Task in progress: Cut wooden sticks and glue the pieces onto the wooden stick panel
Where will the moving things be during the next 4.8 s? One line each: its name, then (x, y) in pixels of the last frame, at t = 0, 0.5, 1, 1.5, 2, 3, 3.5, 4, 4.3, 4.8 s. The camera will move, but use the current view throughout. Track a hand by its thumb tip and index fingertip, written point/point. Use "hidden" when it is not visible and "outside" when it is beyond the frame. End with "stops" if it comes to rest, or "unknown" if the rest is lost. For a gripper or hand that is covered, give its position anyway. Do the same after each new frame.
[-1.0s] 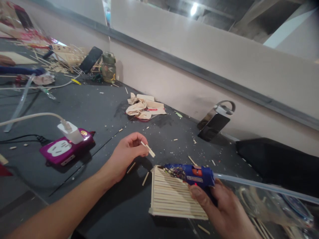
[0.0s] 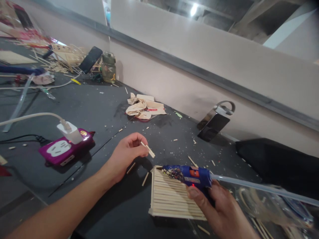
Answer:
blue hot glue gun: (194, 176) (197, 176) (205, 172) (217, 176) outside outside (306, 201) (302, 203) stops
short wooden stick piece: (148, 149) (148, 149) (149, 150) (147, 147) (148, 147) (150, 120) (171, 128) (178, 143) (175, 147) (195, 162)
wooden stick panel: (176, 196) (176, 196) (176, 196) (176, 196) (176, 196) (176, 196) (176, 196) (176, 196) (176, 196) (177, 189)
left hand: (148, 152)/(148, 147) (150, 151)/(148, 147) (153, 151)/(152, 144) (150, 148)/(150, 141) (153, 146)/(151, 139) (151, 120)/(148, 117) (174, 125)/(172, 123) (174, 143)/(188, 140) (172, 147)/(188, 131) (161, 193)/(174, 137)
right hand: (191, 188)/(188, 190) (193, 188)/(191, 192) (201, 180)/(191, 181) (218, 187)/(214, 189) outside outside (308, 210)/(309, 213) (279, 191)/(268, 185) (186, 158)/(185, 155) (200, 156)/(198, 161)

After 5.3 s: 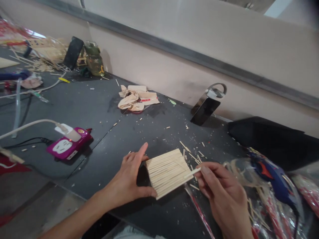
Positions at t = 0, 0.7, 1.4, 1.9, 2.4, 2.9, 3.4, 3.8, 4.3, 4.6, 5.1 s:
short wooden stick piece: (193, 173) (159, 189) (155, 191) (161, 171) (155, 170) stops
wooden stick panel: (168, 173) (166, 167) (166, 163) stops
left hand: (156, 195)/(147, 145) (147, 190)/(150, 175) (145, 184)/(158, 188) (144, 176)/(149, 169) (146, 173)/(149, 170) (146, 172)/(150, 170) (147, 171)/(150, 170) (146, 171)/(151, 170) (146, 171)/(152, 168) stops
right hand: (201, 169)/(198, 168) (168, 190)/(164, 191) (158, 193)/(154, 189) (163, 172)/(160, 171) (157, 171)/(154, 171) (158, 172)/(153, 169) stops

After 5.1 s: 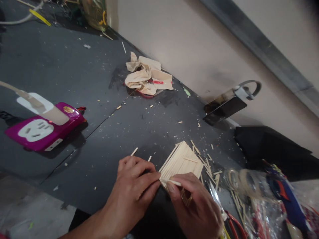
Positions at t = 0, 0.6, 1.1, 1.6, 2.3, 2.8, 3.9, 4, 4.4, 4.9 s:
right hand: (174, 183)/(172, 182) (173, 184)/(171, 182) (173, 185)/(171, 184) (174, 184)/(170, 182) (169, 185)/(168, 180) (170, 183)/(164, 183) stops

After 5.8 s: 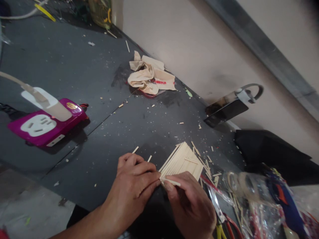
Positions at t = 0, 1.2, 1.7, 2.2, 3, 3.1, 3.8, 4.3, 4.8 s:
short wooden stick piece: (172, 182) (172, 180) (169, 179) (167, 176) (167, 180) (167, 180) (167, 180) (199, 192) (201, 194)
wooden stick panel: (182, 169) (182, 169) (182, 169) (182, 169) (182, 169) (183, 172) (210, 187) stops
left hand: (161, 178)/(170, 174) (160, 179)/(169, 176) (158, 179)/(165, 177) (160, 179)/(165, 178) (160, 179)/(164, 174) (164, 179)/(166, 176) (188, 185)/(197, 180) (190, 188)/(197, 182) (191, 186)/(201, 185)
right hand: (170, 182)/(165, 183) (169, 181)/(164, 182) (168, 182)/(165, 183) (170, 183)/(168, 185) (208, 179)/(217, 162) (209, 176)/(213, 159) (219, 202)/(222, 192) (203, 193)/(206, 189) (201, 191)/(202, 188)

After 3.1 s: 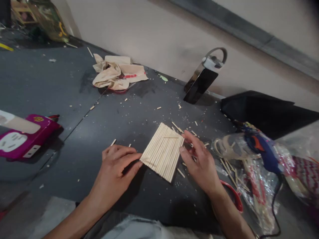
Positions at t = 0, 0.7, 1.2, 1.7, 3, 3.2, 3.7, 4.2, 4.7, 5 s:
short wooden stick piece: (148, 162) (148, 162) (178, 164) (179, 165) (178, 163) (178, 163) (178, 163) (178, 163) (177, 162) (177, 158)
wooden stick panel: (163, 152) (189, 158) stops
left hand: (140, 161)/(142, 158) (164, 160)/(170, 154) (168, 163)/(172, 156) (167, 161)/(175, 157) (166, 163)/(171, 159) (167, 162)/(172, 158) (168, 162)/(175, 159) (168, 161)/(175, 158) (169, 161)/(174, 159) (165, 162)/(170, 157)
right hand: (183, 148)/(185, 131) (194, 167)/(194, 158) (176, 163)/(177, 159) (176, 162)/(174, 159) (179, 166)/(177, 163) (178, 166)/(177, 162) (176, 165)/(173, 162) (175, 164)/(173, 162) (175, 162)/(173, 162) (180, 167)/(182, 154)

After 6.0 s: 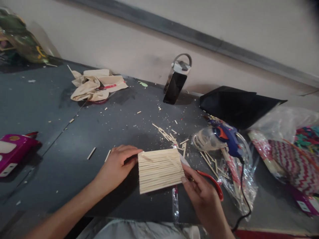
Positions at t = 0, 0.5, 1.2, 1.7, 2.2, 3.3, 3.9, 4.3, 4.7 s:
short wooden stick piece: (146, 157) (146, 157) (148, 159) (148, 158) (147, 158) (145, 158) (146, 161) (149, 162) (149, 163)
wooden stick panel: (160, 170) (163, 165) (167, 168) stops
left hand: (136, 157)/(144, 154) (138, 152)/(145, 148) (143, 160)/(148, 155) (142, 159)/(148, 156) (143, 160)/(148, 157) (138, 161)/(141, 153) (145, 168)/(147, 162) (143, 161)/(150, 158) (144, 157)/(150, 156)
right hand: (182, 178)/(178, 164) (191, 167)/(188, 160) (147, 166)/(147, 162) (145, 161)/(144, 161) (144, 159)/(144, 162) (187, 180)/(182, 184) (145, 166)/(147, 163) (145, 164)/(144, 165) (145, 165)/(144, 164)

